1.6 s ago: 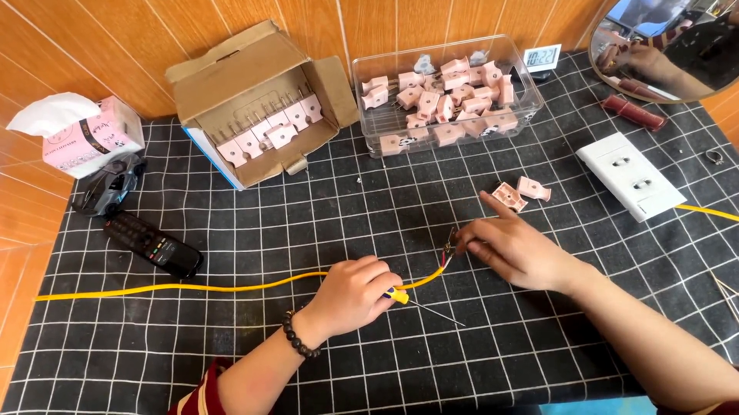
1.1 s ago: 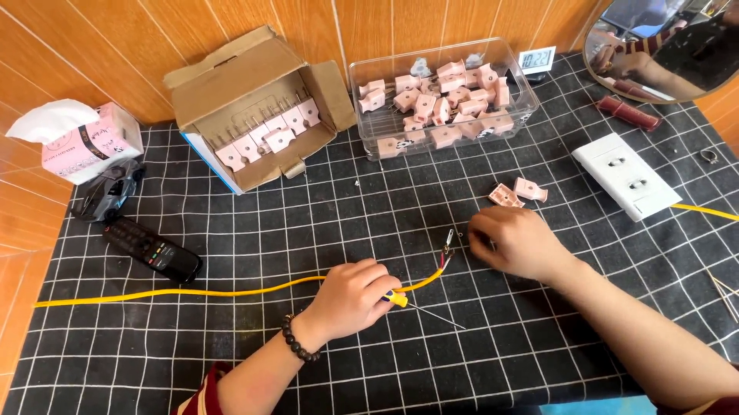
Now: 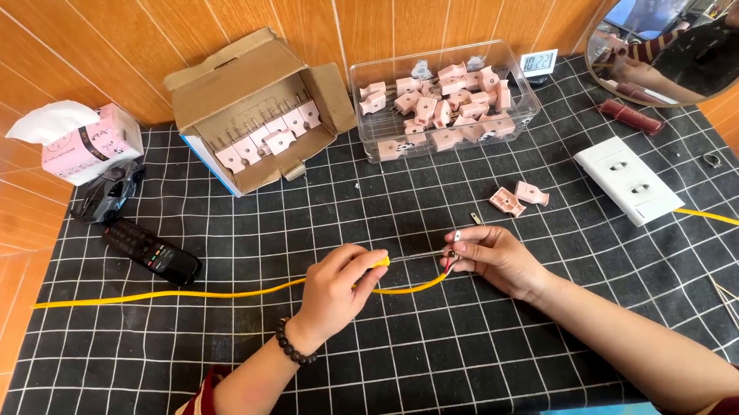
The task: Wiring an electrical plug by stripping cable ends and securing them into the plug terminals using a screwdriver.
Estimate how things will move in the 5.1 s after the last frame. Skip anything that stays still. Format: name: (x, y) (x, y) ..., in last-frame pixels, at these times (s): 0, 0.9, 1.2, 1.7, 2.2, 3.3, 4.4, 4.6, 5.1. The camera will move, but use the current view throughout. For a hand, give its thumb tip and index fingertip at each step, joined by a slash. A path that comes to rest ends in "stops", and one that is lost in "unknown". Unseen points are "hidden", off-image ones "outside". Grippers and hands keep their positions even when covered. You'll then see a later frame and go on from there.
yellow cable with stripped end: (247, 294) (247, 293) (248, 293) (249, 292) (248, 289) (247, 286) (235, 278) stops
yellow-handled screwdriver: (385, 262) (386, 260) (387, 261) (388, 262) (388, 260) (388, 267) (408, 315) (412, 329) (408, 321)
metal plug prong: (456, 241) (454, 242) (455, 243) (456, 241) (457, 241) (460, 236) (435, 287) (429, 301) (422, 308)
left hand: (380, 267)/(386, 256) (378, 265)/(387, 259) (379, 270)/(389, 264) (383, 269)/(392, 262) (378, 258)/(388, 252) (394, 274)/(390, 259) (409, 302)/(428, 292) (414, 308)/(429, 305) (404, 302)/(414, 301)
right hand: (456, 244)/(444, 237) (452, 245)/(445, 241) (454, 246)/(446, 242) (453, 244)/(447, 240) (453, 248)/(449, 241) (455, 238)/(450, 234) (437, 298)/(434, 288) (437, 306)/(427, 303) (506, 219)/(491, 198)

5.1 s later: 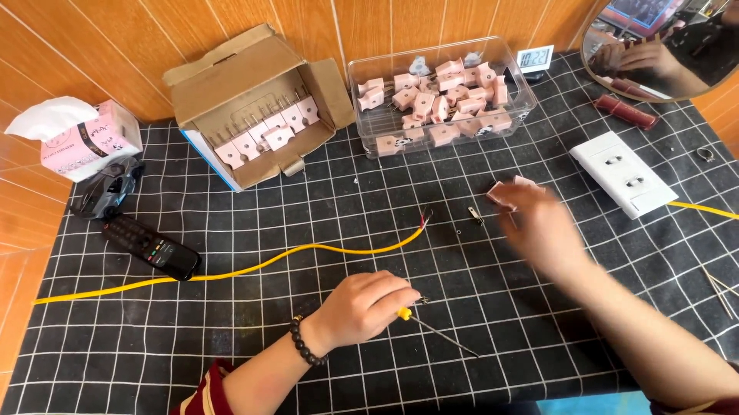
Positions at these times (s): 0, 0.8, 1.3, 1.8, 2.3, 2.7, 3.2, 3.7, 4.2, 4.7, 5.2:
yellow-handled screwdriver: (408, 315) (395, 295) (405, 302) (408, 304) (396, 259) (399, 264) (400, 268) (400, 269) (401, 276) (401, 269) (398, 268)
pink plug base half: (524, 183) (440, 264) (430, 301) (431, 301) (461, 236) (461, 233) (459, 236) stops
metal plug prong: (421, 301) (420, 287) (423, 295) (424, 295) (451, 224) (452, 221) (449, 223) (449, 222) (446, 228) stops
left hand: (404, 297)/(414, 295) (400, 289)/(407, 282) (407, 299)/(416, 291) (402, 291)/(415, 292) (390, 276)/(389, 251) (391, 276)/(394, 259) (396, 279)/(396, 263) (398, 281)/(395, 265) (399, 285)/(401, 285) (405, 283)/(405, 261) (403, 285)/(392, 246)
right hand: (505, 214)/(490, 193) (447, 269)/(420, 262) (426, 309)/(425, 322) (427, 306)/(444, 322) (454, 237)/(457, 260) (456, 237)/(453, 250) (456, 241)/(448, 238) (456, 242)/(451, 246) (454, 246)/(469, 261) stops

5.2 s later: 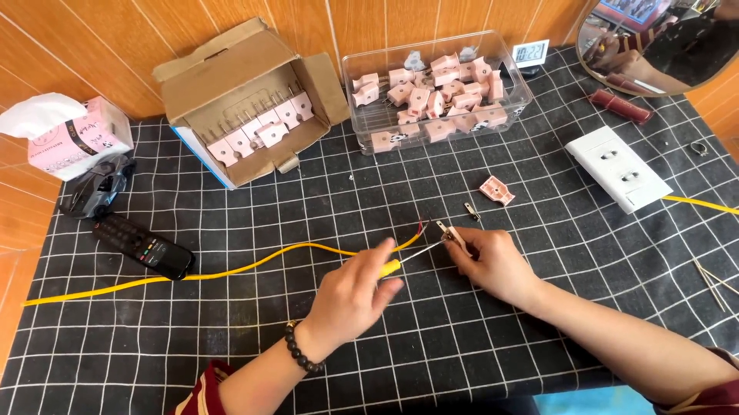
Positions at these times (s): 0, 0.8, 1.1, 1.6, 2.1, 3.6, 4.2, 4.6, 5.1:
yellow-handled screwdriver: (395, 265) (395, 261) (393, 254) (396, 258) (394, 265) (382, 321) (382, 302) (396, 252) (394, 262)
pink plug base half: (455, 239) (455, 238) (486, 203) (488, 199) (491, 194) (434, 294) (439, 286) (458, 233) (458, 229)
metal plug prong: (471, 211) (471, 211) (471, 211) (471, 211) (465, 217) (413, 289) (421, 280) (446, 222) (448, 218)
metal plug prong: (441, 226) (442, 225) (457, 210) (482, 186) (488, 182) (420, 278) (425, 268) (453, 218) (456, 213)
left hand: (400, 282)/(388, 244) (384, 265)/(400, 260) (384, 263)/(394, 249) (386, 267)/(401, 257) (390, 270)/(400, 255) (402, 290)/(408, 282) (400, 288)/(403, 269) (387, 271)/(391, 247) (387, 275)/(392, 255)
right hand: (449, 244)/(467, 260) (450, 243)/(465, 259) (481, 203)/(476, 218) (484, 194)/(475, 206) (489, 190)/(476, 202) (427, 291)/(425, 311) (432, 289)/(430, 304) (454, 237)/(444, 235) (454, 235)/(448, 226)

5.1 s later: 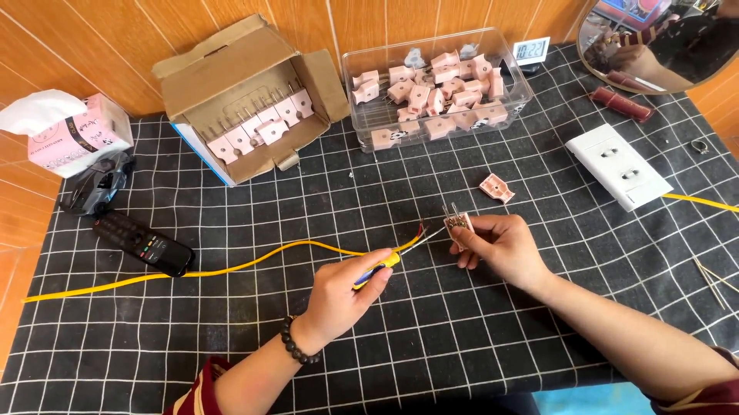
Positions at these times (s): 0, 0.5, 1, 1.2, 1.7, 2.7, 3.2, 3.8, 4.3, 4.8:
yellow-handled screwdriver: (394, 259) (398, 265) (396, 261) (396, 260) (395, 259) (365, 234) stops
pink plug base half: (458, 227) (457, 233) (453, 233) (454, 232) (452, 234) (472, 203) (440, 275) (436, 258) (421, 277) (426, 281)
pink plug cover half: (497, 188) (497, 188) (497, 188) (497, 188) (497, 188) (482, 217) (419, 279) (406, 275) (411, 280) (419, 284)
metal plug prong: (448, 216) (443, 221) (440, 222) (441, 222) (438, 222) (462, 191) (429, 261) (427, 241) (419, 249) (410, 258)
metal plug prong: (456, 211) (448, 218) (446, 219) (447, 217) (445, 220) (472, 188) (436, 254) (437, 237) (429, 247) (420, 257)
left hand: (387, 273)/(392, 253) (399, 281)/(402, 268) (402, 278)/(396, 247) (393, 269)/(396, 255) (393, 264)/(392, 258) (378, 252)/(383, 233) (423, 307)/(413, 258) (419, 303)/(407, 252) (433, 303)/(410, 260) (435, 312)/(419, 269)
right hand: (454, 233)/(448, 224) (450, 239)/(452, 251) (447, 239)/(448, 251) (449, 238)/(449, 249) (447, 239)/(452, 255) (471, 211)/(465, 209) (441, 275)/(419, 279) (433, 261)/(416, 259) (430, 272)/(402, 275) (419, 296)/(404, 279)

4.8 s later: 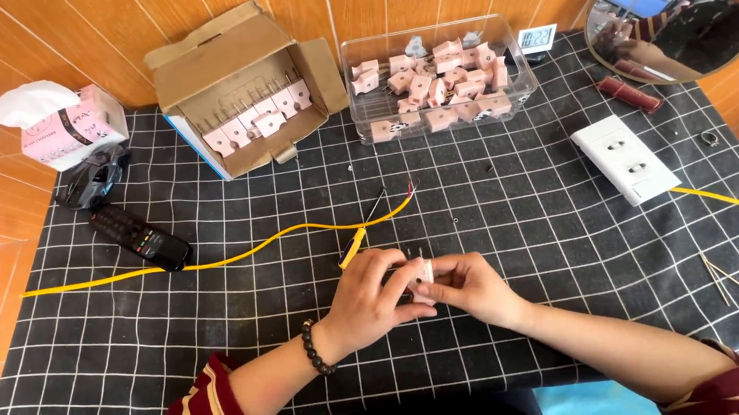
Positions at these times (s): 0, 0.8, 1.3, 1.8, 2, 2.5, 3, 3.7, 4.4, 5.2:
pink plug base half: (426, 278) (479, 188) (433, 271) (454, 221) (450, 223) (440, 226) (425, 240) (416, 257) (406, 262) (413, 272)
pink plug cover half: (419, 281) (477, 187) (431, 270) (453, 224) (449, 226) (438, 228) (424, 244) (411, 260) (402, 263) (409, 272)
metal plug prong: (410, 254) (466, 177) (457, 189) (447, 202) (443, 204) (431, 206) (411, 225) (396, 243) (381, 254) (390, 260)
metal plug prong: (420, 252) (475, 174) (467, 187) (459, 201) (455, 203) (443, 205) (422, 222) (403, 241) (389, 250) (398, 258)
small dark screw: (488, 168) hidden hidden hidden hidden hidden (413, 272) hidden hidden hidden
left hand: (436, 309)/(419, 265) (401, 265)/(398, 231) (389, 257)/(393, 231) (401, 284)/(413, 275) (401, 275)/(401, 264) (385, 285)/(395, 271) (410, 276)/(414, 270) (408, 271)/(401, 260) (409, 273)/(391, 225) (415, 281)/(404, 234)
right hand: (419, 293)/(404, 275) (477, 195)/(482, 168) (435, 278)/(421, 275) (452, 223)/(441, 215) (445, 230)/(436, 221) (442, 243)/(429, 227) (431, 260)/(424, 247) (419, 280)/(413, 265) (430, 260)/(427, 248) (439, 242)/(435, 237)

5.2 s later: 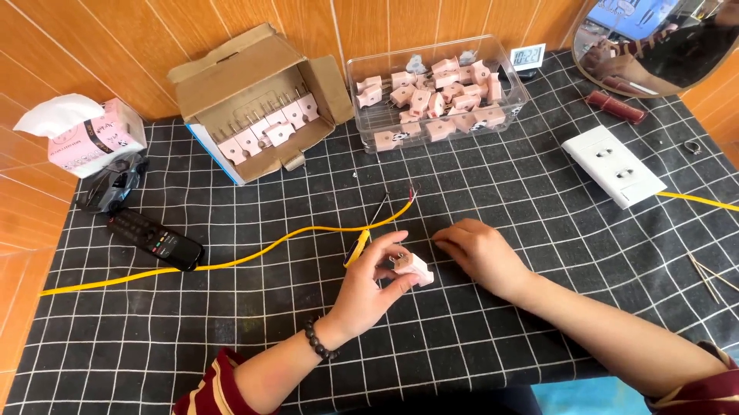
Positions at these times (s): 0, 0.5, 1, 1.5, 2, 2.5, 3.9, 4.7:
yellow-handled screwdriver: (365, 233) (365, 233) (365, 233) (376, 213) (377, 229) (391, 245) (398, 251) (399, 252)
pink plug base half: (415, 270) (424, 279) (415, 270) (445, 230) (462, 201) (459, 206) (449, 221) (448, 224)
pink plug cover half: (411, 270) (420, 280) (412, 271) (444, 231) (462, 202) (458, 209) (446, 224) (445, 226)
metal plug prong: (393, 258) (404, 264) (397, 261) (431, 214) (449, 187) (443, 192) (432, 206) (433, 207)
metal plug prong: (401, 256) (411, 261) (404, 257) (441, 209) (459, 182) (453, 188) (438, 204) (438, 205)
left hand: (416, 278)/(406, 234) (424, 288)/(411, 237) (421, 284)/(407, 232) (379, 251)/(377, 214) (362, 239)/(370, 226) (388, 258)/(395, 238) (400, 262)/(397, 251) (415, 268)/(411, 239)
right hand: (439, 242)/(435, 238) (421, 273)/(417, 263) (421, 290)/(413, 257) (448, 240)/(447, 216) (465, 210)/(469, 189) (459, 220)/(464, 193) (446, 234)/(452, 207) (443, 234)/(449, 217)

